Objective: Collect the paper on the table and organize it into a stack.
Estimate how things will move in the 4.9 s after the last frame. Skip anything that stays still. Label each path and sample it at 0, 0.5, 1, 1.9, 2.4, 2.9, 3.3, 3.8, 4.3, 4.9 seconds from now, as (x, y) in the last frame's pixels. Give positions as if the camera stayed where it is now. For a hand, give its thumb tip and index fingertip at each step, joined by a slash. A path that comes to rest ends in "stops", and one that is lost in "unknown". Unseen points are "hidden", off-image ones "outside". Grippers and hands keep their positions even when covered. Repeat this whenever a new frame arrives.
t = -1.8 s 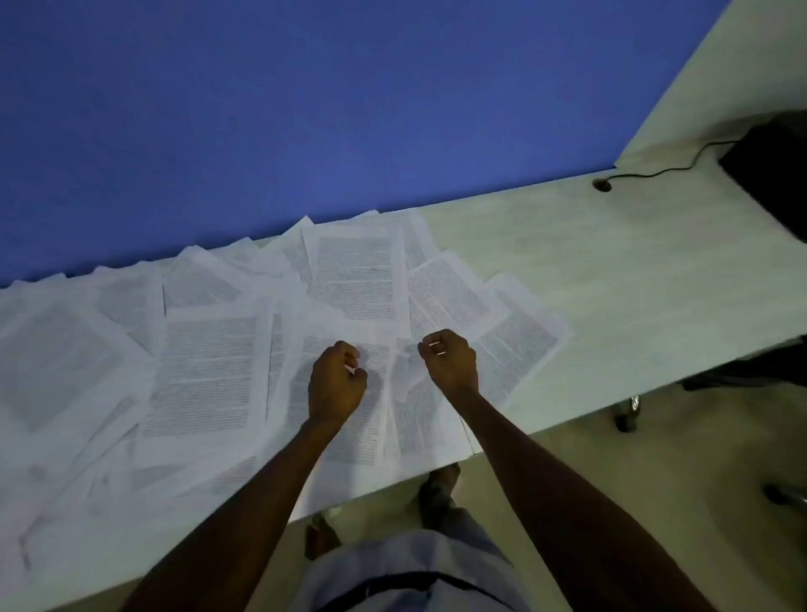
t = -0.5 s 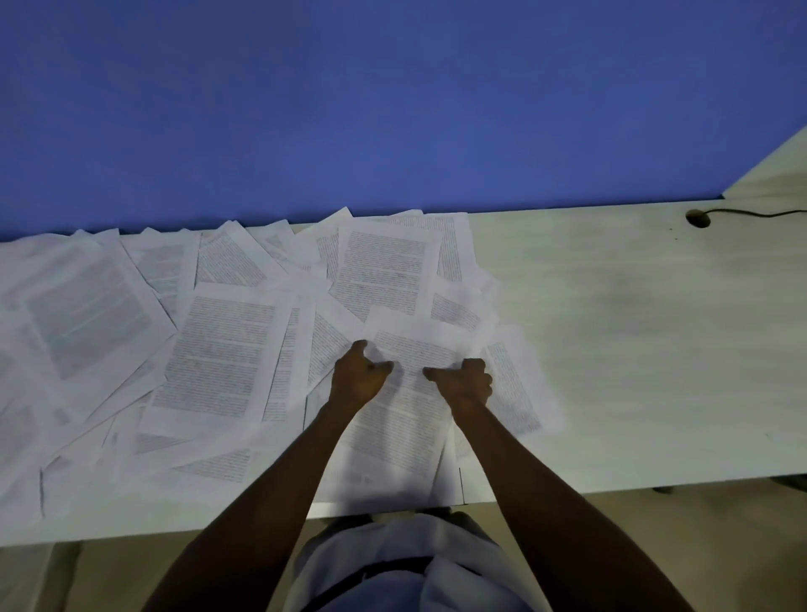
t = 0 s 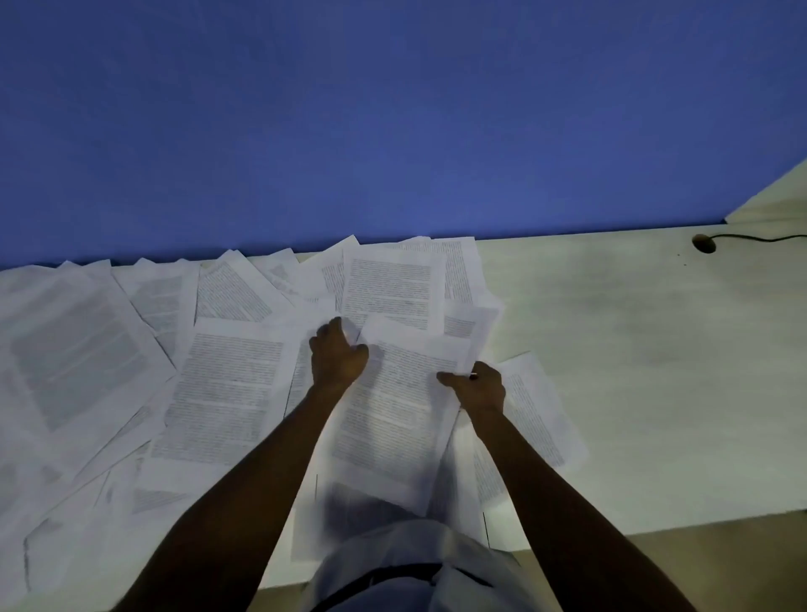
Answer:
stack of printed paper sheets: (393, 406) (397, 377) (427, 372) (401, 367) (393, 386) (366, 379) (372, 386) (377, 373) (338, 362) (273, 427)
left hand: (368, 344)/(341, 325) (383, 320)/(355, 297) (414, 346)/(407, 335) (377, 369)/(383, 346) (382, 356)/(378, 338) (329, 342)/(323, 343) (325, 339)/(317, 348) (349, 343)/(340, 327) (251, 415)/(212, 393) (172, 375)/(218, 396)
right hand: (434, 375)/(454, 372) (409, 339)/(425, 323) (476, 346)/(485, 366) (450, 286)/(488, 279) (409, 280)/(423, 295) (409, 290)/(417, 251) (414, 323)/(415, 292) (387, 335)/(388, 330) (338, 356)/(336, 353) (294, 408)/(311, 394)

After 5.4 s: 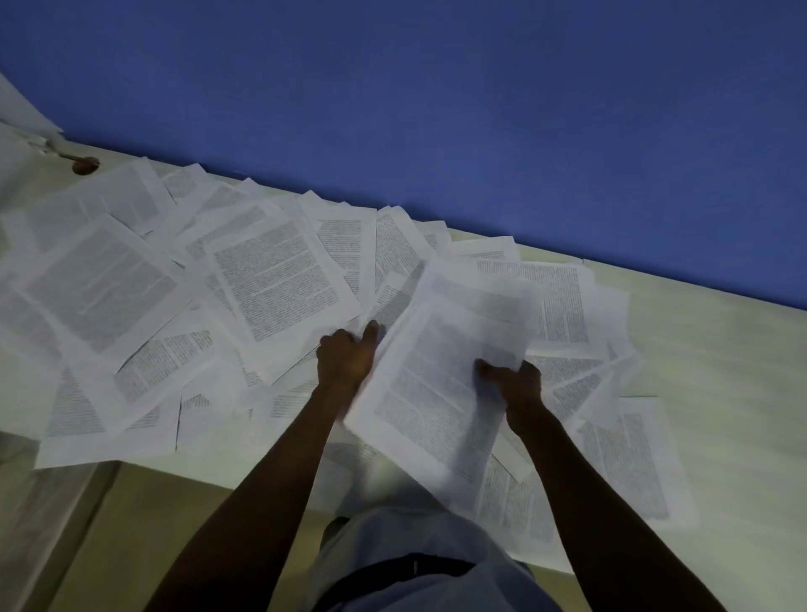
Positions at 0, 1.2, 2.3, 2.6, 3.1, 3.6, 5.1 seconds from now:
stack of printed paper sheets: (439, 379) (533, 447) (546, 445) (533, 436) (518, 399) (515, 420) (564, 432)
left hand: (373, 317)/(361, 355) (460, 354)/(430, 349) (557, 400)/(551, 386) (544, 399)/(538, 384) (498, 378)/(496, 378) (482, 411)/(475, 383) (568, 432)/(563, 409)
right hand: (468, 350)/(490, 361) (581, 428)/(587, 434) (607, 439)/(586, 413) (617, 415)/(591, 406) (581, 464)/(583, 437) (591, 465)/(581, 429) (628, 492)/(623, 469)

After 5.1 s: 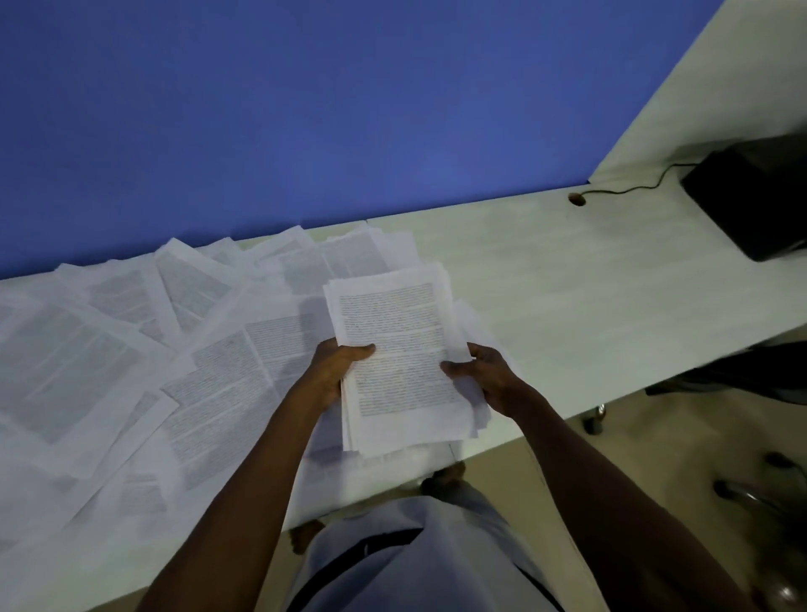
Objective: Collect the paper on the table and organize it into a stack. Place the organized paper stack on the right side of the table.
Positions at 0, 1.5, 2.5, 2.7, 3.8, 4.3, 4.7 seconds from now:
stack of printed paper sheets: (398, 357) (577, 336) stops
stack of printed paper sheets: hidden (414, 338) (403, 332) (395, 337) (359, 311) (411, 317) (413, 342)
left hand: (379, 351)/(375, 337) (401, 385)/(363, 374) (412, 369)/(395, 361) (400, 340)/(377, 352) (323, 301)/(273, 311) (339, 236)/(314, 260) (349, 266)/(338, 265)
right hand: (438, 369)/(438, 357) (446, 360)/(475, 322) (384, 309)/(399, 315) (379, 317)/(394, 314) (374, 271)/(382, 256) (455, 287)/(444, 278) (464, 313)/(452, 297)

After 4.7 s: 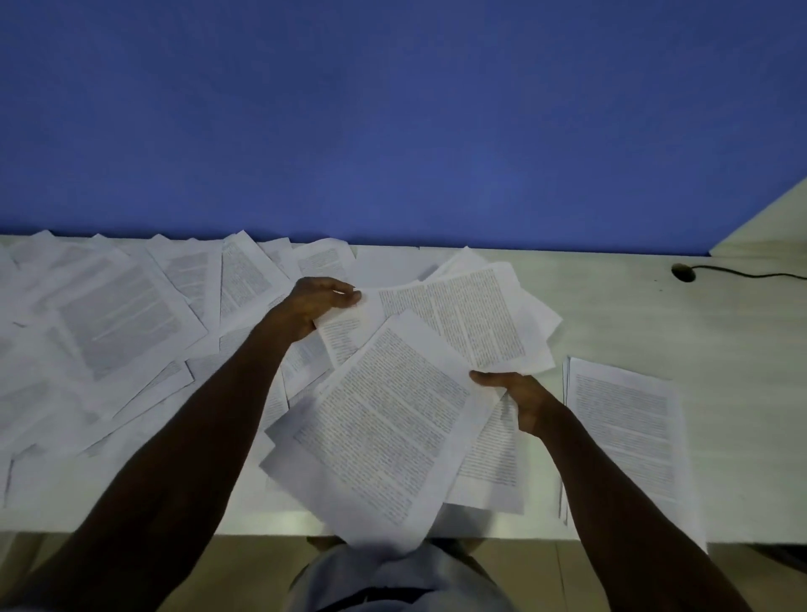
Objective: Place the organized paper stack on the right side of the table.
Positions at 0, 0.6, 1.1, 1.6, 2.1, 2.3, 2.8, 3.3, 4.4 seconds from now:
stack of printed paper sheets: (410, 391) (404, 408) (404, 382) (390, 381) (386, 416) (386, 411) (389, 423) (381, 391) (409, 412)
left hand: (361, 297)/(356, 293) (200, 297)/(212, 287) (331, 396)/(321, 397) (344, 430)/(335, 427) (349, 375)/(325, 328) (347, 393)/(283, 405) (353, 460)/(350, 436) (329, 395)/(318, 389) (379, 416)/(370, 388)
right hand: (472, 378)/(470, 355) (455, 389)/(465, 367) (446, 383)/(460, 365) (447, 390)/(455, 381) (429, 392)/(435, 371) (434, 390)/(435, 367) (445, 363)/(450, 359) (446, 379)/(447, 370) (438, 404)/(436, 382)

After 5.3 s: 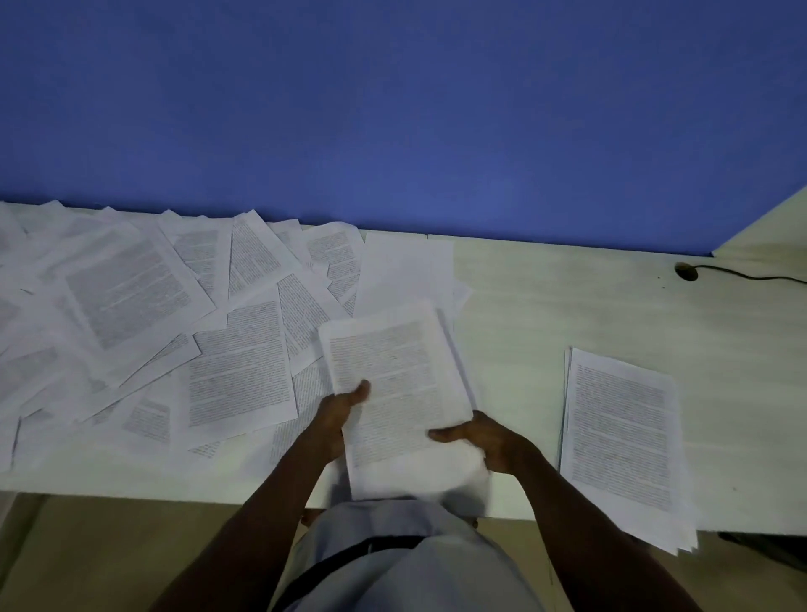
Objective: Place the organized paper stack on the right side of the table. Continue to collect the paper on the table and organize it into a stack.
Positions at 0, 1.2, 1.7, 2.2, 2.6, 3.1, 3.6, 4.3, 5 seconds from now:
stack of printed paper sheets: (401, 401) (392, 400) (400, 361) (425, 365) (504, 382) (618, 447) (626, 443) stops
stack of printed paper sheets: (406, 275) (406, 275) (406, 275) (406, 275) (406, 275) (406, 275) (406, 275) (328, 248) (295, 288)
left hand: (383, 391)/(378, 393) (343, 365)/(355, 359) (388, 368)/(385, 342) (406, 348)/(406, 338) (484, 373)/(478, 361) (598, 426)/(578, 416) (438, 354)/(426, 353) (354, 286)/(347, 296) (291, 326)/(284, 326)
right hand: (426, 437)/(426, 419) (451, 392)/(445, 379) (463, 394)/(456, 377) (455, 394)/(446, 379) (553, 408)/(555, 400) (680, 476)/(692, 478) (528, 360)/(525, 354) (378, 340)/(374, 311) (381, 328)/(433, 333)

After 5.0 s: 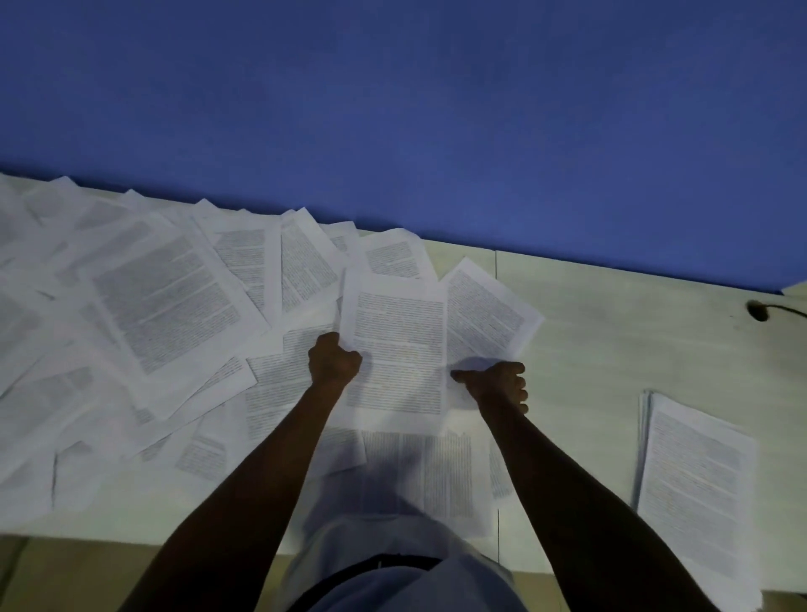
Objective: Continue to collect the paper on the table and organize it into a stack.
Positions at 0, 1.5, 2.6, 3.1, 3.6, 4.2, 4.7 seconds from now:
stack of printed paper sheets: (403, 347) (477, 378) (490, 421) (469, 427) (440, 365) (394, 417) (437, 476)
left hand: (359, 356)/(348, 353) (435, 397)/(430, 376) (471, 385)/(473, 369) (455, 400)/(442, 380) (436, 386)/(426, 377) (347, 352)/(331, 354) (400, 429)/(388, 399)
right hand: (456, 364)/(509, 371) (479, 391)/(489, 372) (537, 419)/(516, 405) (501, 432)/(505, 406) (479, 408)/(484, 390) (459, 416)/(455, 400) (467, 480)/(523, 465)

